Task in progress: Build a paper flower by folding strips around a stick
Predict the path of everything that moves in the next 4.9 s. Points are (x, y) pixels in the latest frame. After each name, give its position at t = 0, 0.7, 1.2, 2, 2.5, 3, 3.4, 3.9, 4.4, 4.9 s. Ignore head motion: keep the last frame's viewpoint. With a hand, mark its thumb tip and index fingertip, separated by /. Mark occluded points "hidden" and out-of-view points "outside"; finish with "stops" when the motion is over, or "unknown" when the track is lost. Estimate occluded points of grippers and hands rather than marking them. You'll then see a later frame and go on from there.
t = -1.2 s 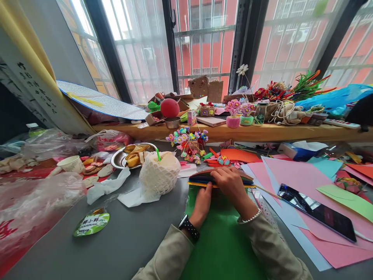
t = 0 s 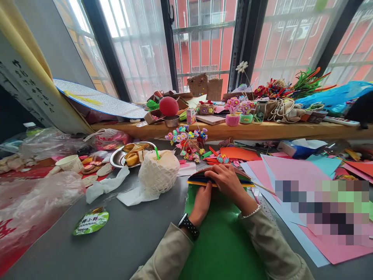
right hand: (210, 177)/(205, 176) (212, 176)/(213, 175) (211, 176)/(215, 180) (211, 179)/(204, 174) (211, 181)/(201, 175) (211, 182)/(200, 177) (211, 183)/(201, 180) (212, 180)/(207, 177) (217, 175)/(217, 177) (217, 168)/(217, 169)

